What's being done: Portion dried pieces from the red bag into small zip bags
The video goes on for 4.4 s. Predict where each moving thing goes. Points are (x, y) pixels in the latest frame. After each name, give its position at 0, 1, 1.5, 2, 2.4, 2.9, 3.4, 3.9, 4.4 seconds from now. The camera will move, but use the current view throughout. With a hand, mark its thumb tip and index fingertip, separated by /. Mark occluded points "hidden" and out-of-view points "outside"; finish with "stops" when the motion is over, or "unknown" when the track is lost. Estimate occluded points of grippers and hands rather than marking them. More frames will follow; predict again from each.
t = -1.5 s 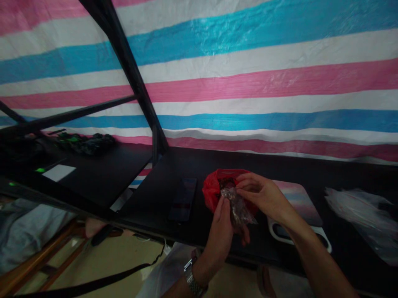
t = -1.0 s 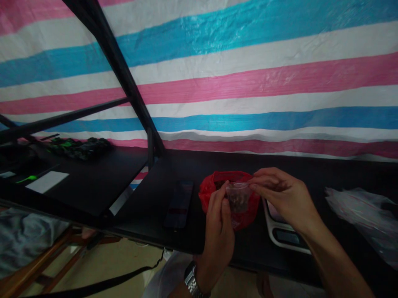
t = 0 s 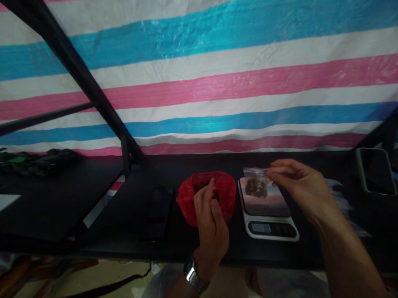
small clear zip bag: (256, 184) (262, 196) (262, 196) (261, 199) (221, 232) (200, 221) (204, 211) stops
tiny clear plastic scoop cup: hidden (208, 191) (208, 191) (208, 191) (208, 191) (205, 191) (201, 195) (203, 196) (209, 188)
right hand: (262, 171)/(269, 167) (275, 173)/(272, 175) (270, 179)/(266, 182) (268, 186)/(272, 193) (207, 201)/(205, 204) (205, 188)/(206, 187) (200, 198)/(200, 195) (206, 204)/(200, 198) (208, 189)/(207, 185)

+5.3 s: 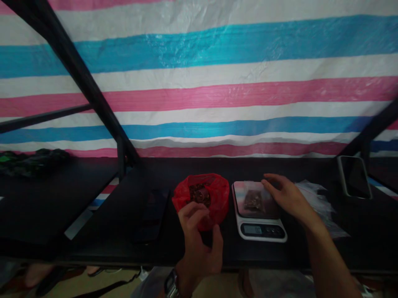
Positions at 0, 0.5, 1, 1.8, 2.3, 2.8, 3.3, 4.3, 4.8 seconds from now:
small clear zip bag: (253, 200) (253, 200) (253, 200) (241, 199) (213, 210) (209, 213) (213, 211) (210, 209) (215, 197)
left hand: (210, 223)/(207, 213) (268, 295)/(259, 285) unknown
right hand: (263, 180)/(262, 179) (271, 174)/(268, 176) (263, 180)/(259, 181) (248, 187)/(247, 192) (205, 189)/(203, 184) (199, 191)/(197, 187) (201, 191)/(200, 188) (205, 192)/(207, 185) (224, 183)/(229, 174)

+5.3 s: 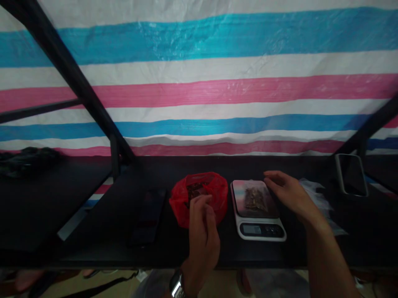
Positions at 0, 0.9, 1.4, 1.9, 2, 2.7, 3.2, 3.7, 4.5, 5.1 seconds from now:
small clear zip bag: (255, 199) (255, 199) (255, 199) (240, 192) (234, 192) (219, 195) (219, 197) (219, 196) (222, 197) (236, 172)
left hand: (207, 207)/(211, 198) (215, 234)/(224, 227) (209, 239)/(218, 231) (231, 194)/(232, 190) (226, 185)/(225, 182) (209, 184)/(211, 191) (207, 189)/(210, 192) (207, 189)/(211, 191) (212, 189)/(215, 192) (199, 192)/(200, 179)
right hand: (264, 179)/(263, 175) (272, 179)/(267, 177) (260, 180)/(257, 178) (245, 178)/(245, 171) (240, 177)/(242, 172) (222, 182)/(223, 174) (219, 185)/(219, 172) (219, 185)/(221, 171) (217, 185)/(220, 172) (244, 165)/(253, 160)

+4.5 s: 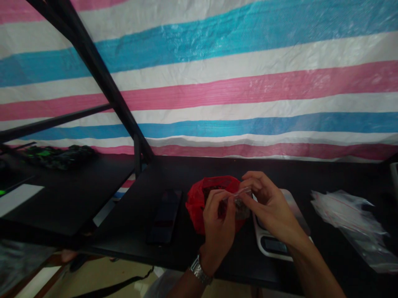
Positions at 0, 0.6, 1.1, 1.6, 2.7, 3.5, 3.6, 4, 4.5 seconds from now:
small clear zip bag: (241, 204) (256, 177) (276, 180) stops
small clear zip bag: hidden hidden hidden hidden (242, 233) (194, 216) (198, 218) (219, 246) (228, 255)
tiny clear plastic scoop cup: (218, 196) (218, 196) (218, 196) (218, 196) hidden hidden hidden (218, 196) (238, 200)
left hand: (231, 196)/(234, 199) (218, 198)/(218, 184) (208, 200)/(213, 193) (205, 207)/(210, 201) (261, 251)/(244, 215) (202, 209)/(194, 201) (206, 213)/(197, 205) (229, 242)/(222, 227) (240, 251)/(228, 236)
right hand: (238, 192)/(240, 178) (268, 171)/(278, 165) (303, 175)/(300, 172) (332, 202)/(333, 199) (242, 228)/(230, 200) (219, 198)/(215, 196) (222, 197)/(216, 195) (225, 201)/(217, 200) (244, 207)/(235, 205)

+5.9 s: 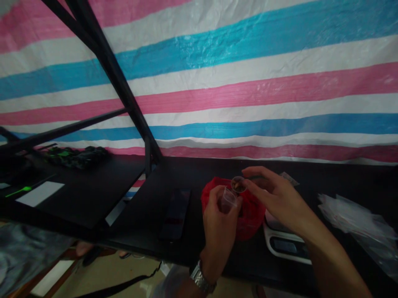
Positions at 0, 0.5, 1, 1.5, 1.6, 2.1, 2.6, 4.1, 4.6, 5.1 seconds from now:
small clear zip bag: (228, 201) (228, 201) (200, 218) (204, 222) (205, 221) (205, 218) (224, 207) (196, 224) (208, 213) (214, 209)
tiny clear plastic scoop cup: (238, 185) (233, 188) (234, 192) (225, 204) (227, 204) (234, 200) (229, 191) (220, 203) (223, 197) (214, 198)
left hand: (236, 196)/(227, 188) (237, 195)/(229, 184) (207, 204)/(198, 204) (210, 211)/(208, 209) (209, 210)/(207, 208) (216, 204)/(201, 201) (232, 199)/(222, 193) (206, 209)/(200, 211) (217, 203)/(210, 201) (227, 198)/(215, 192)
right hand: (242, 182)/(240, 175) (236, 191)/(228, 182) (233, 194)/(227, 187) (225, 208)/(217, 200) (225, 209)/(218, 201) (236, 193)/(232, 192) (232, 193)/(229, 183) (217, 205)/(214, 200) (226, 190)/(226, 182) (216, 202)/(208, 193)

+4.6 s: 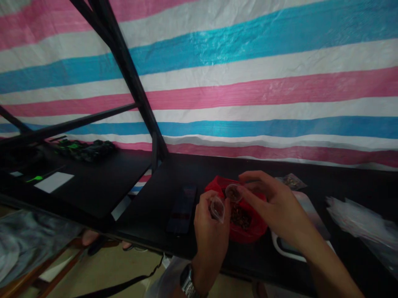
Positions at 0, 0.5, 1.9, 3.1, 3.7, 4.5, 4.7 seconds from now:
small clear zip bag: (217, 209) (223, 205) (236, 206) (241, 264) (226, 242) (214, 232) (214, 226)
tiny clear plastic scoop cup: (234, 194) (225, 194) hidden (239, 201) (241, 211) (228, 206) (232, 207)
left hand: (226, 199)/(219, 197) (236, 195)/(223, 189) (221, 198)/(227, 196) (256, 257)/(243, 266) (240, 233)/(231, 238) (226, 221)/(222, 229) (230, 218)/(223, 225)
right hand: (237, 187)/(236, 179) (227, 198)/(219, 189) (245, 190)/(240, 193) (239, 203)/(231, 202) (237, 216)/(233, 217) (225, 211)/(221, 208) (228, 209)/(225, 209)

